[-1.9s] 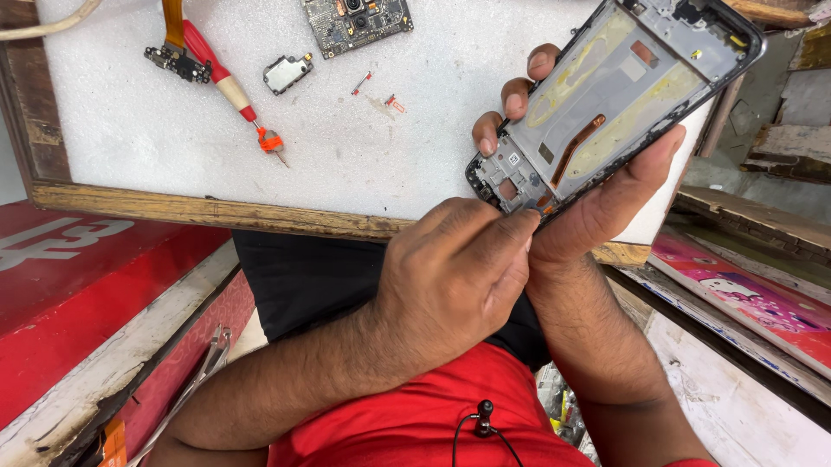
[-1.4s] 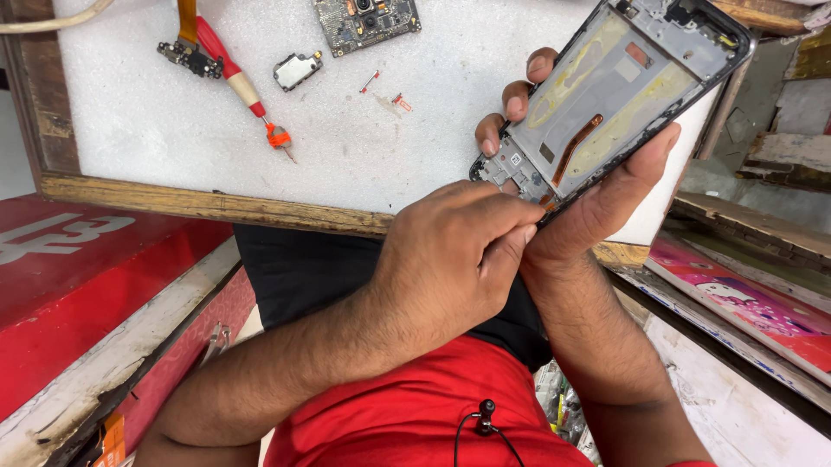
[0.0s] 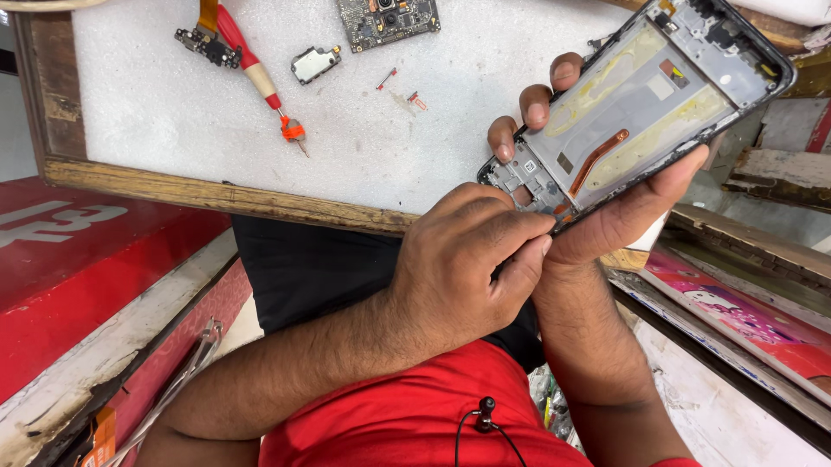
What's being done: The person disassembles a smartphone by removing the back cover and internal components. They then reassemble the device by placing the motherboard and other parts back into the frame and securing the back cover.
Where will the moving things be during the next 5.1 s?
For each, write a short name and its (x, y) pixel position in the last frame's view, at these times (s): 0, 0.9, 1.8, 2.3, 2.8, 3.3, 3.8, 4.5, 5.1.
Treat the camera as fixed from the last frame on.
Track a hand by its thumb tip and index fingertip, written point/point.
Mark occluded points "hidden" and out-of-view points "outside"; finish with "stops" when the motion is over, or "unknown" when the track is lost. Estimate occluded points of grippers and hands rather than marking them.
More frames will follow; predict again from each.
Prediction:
smartphone mid-frame chassis: (630, 117) (635, 116) (525, 109) stops
tiny copper flex cable: (562, 209) (563, 206) hidden hidden (480, 168) (480, 168) (480, 168) hidden hidden
left hand: (545, 242)/(545, 219) (537, 239)/(552, 213) (470, 196)/(474, 181) (457, 204)/(471, 177) (440, 212)/(458, 176) (462, 211)/(472, 180) (456, 207)/(468, 183) (453, 204)/(468, 185) (461, 202)/(476, 180)
right hand: (709, 159)/(606, 90) (714, 151)/(611, 68) (506, 200)/(500, 172) (507, 224)/(488, 190) (497, 230)/(490, 188) (493, 232)/(488, 188) (491, 228)/(487, 187) (497, 228)/(490, 186) (499, 229)/(494, 188)

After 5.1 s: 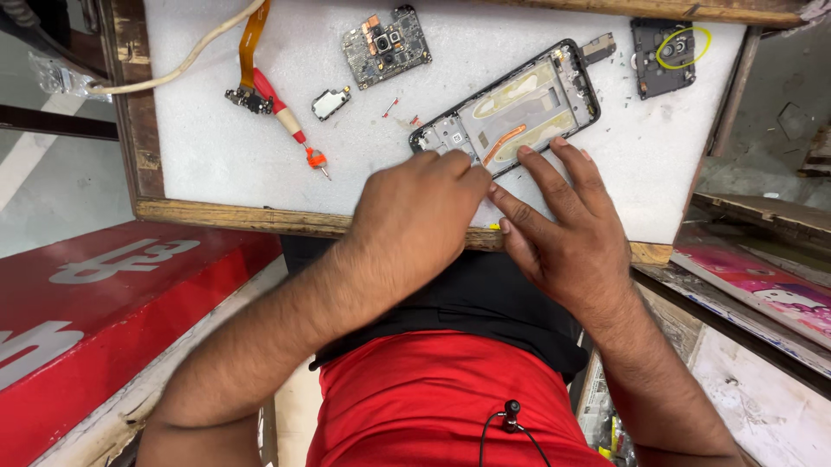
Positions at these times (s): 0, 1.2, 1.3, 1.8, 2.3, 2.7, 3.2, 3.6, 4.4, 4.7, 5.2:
left hand: (461, 204)/(471, 182) (464, 197)/(471, 173) (465, 196)/(470, 173) (464, 203)/(472, 185) (472, 193)/(474, 170) (472, 198)/(471, 179) (473, 202)/(472, 189) (468, 194)/(476, 176) (477, 190)/(476, 172) (475, 193)/(476, 178) (468, 186)/(478, 168)

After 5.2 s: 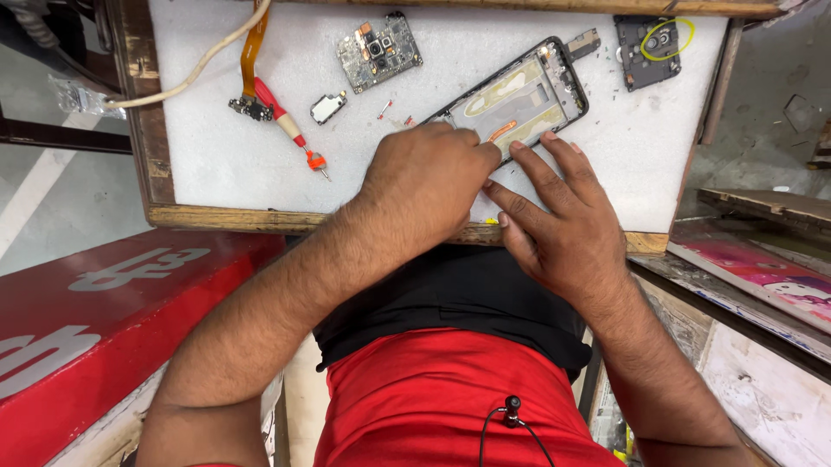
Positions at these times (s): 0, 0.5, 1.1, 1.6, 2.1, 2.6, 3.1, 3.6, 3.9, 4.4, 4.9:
left hand: (466, 185)/(476, 168) (468, 188)/(473, 175) (483, 199)/(474, 188) (465, 186)/(476, 171) (470, 193)/(476, 165) (471, 194)/(475, 167) (481, 196)/(482, 180) (484, 189)/(487, 177) (487, 193)/(486, 181) (491, 197)/(489, 184) (489, 182)/(494, 161)
right hand: (505, 219)/(488, 184) (505, 220)/(489, 185) (511, 214)/(506, 189) (525, 211)/(508, 185) (524, 209)/(508, 185) (524, 209)/(506, 187) (524, 212)/(509, 186) (531, 211)/(512, 187) (526, 209)/(513, 187) stops

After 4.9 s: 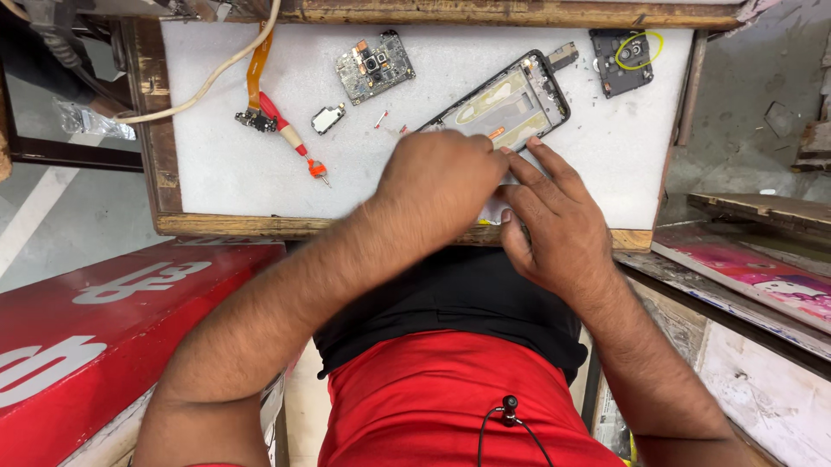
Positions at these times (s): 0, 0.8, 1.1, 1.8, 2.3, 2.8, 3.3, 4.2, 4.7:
thin metal pry blade: hidden hidden hidden (460, 151) (452, 152) (456, 184) (460, 184) (466, 184) (467, 183)
left hand: (482, 186)/(486, 166) (478, 180)/(483, 167) (475, 188)/(483, 173) (455, 160)/(457, 145) (448, 164)/(445, 150) (446, 197)/(442, 181) (449, 219)/(452, 192) (450, 194)/(451, 193) (455, 219)/(450, 215)
right hand: (514, 213)/(506, 193) (521, 206)/(507, 189) (511, 205)/(507, 185) (501, 204)/(496, 182) (476, 188)/(474, 183) (478, 193)/(478, 185) stops

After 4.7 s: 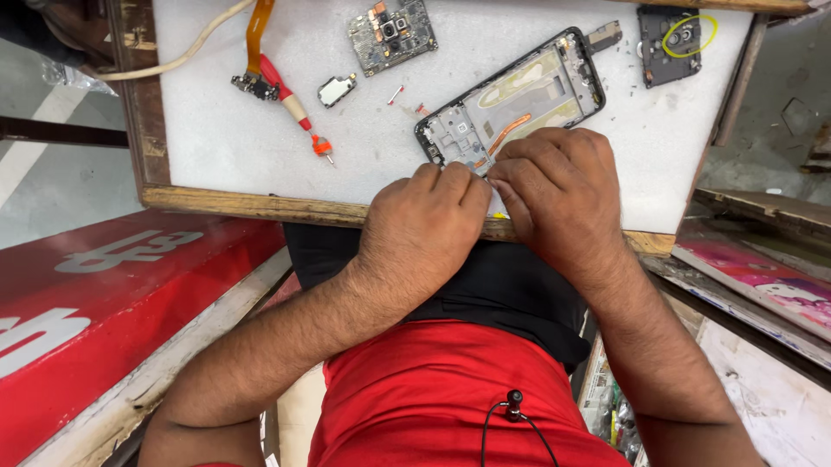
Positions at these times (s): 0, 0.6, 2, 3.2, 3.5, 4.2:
left hand: (466, 206)/(462, 201) (462, 176)/(462, 183) (478, 197)/(476, 178) (474, 185)/(479, 166) (484, 182)/(478, 166) (465, 203)/(462, 200)
right hand: (496, 180)/(497, 169) (497, 177)/(500, 168) (496, 172)/(499, 164) (547, 163)/(507, 153) (547, 163)/(507, 153) (545, 158)/(530, 145)

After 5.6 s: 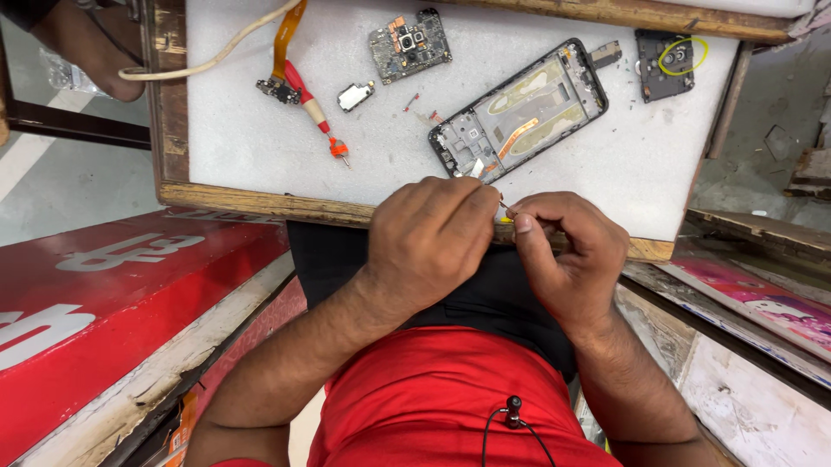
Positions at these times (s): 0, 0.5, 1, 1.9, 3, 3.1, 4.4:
tiny copper flex cable: (505, 206) (507, 206) (536, 192) (503, 218) (489, 235) (481, 223) (481, 218)
left hand: (485, 208)/(488, 191) (496, 205)/(487, 194) (460, 192)/(453, 190) (491, 225)/(494, 209) (478, 249)/(476, 230) (468, 235)/(468, 219) (476, 228)/(475, 217)
right hand: (523, 210)/(524, 208) (532, 207)/(528, 209) (565, 201)/(559, 200) (519, 225)/(511, 220) (489, 245)/(489, 233) (488, 236)/(492, 225) (489, 233)/(488, 228)

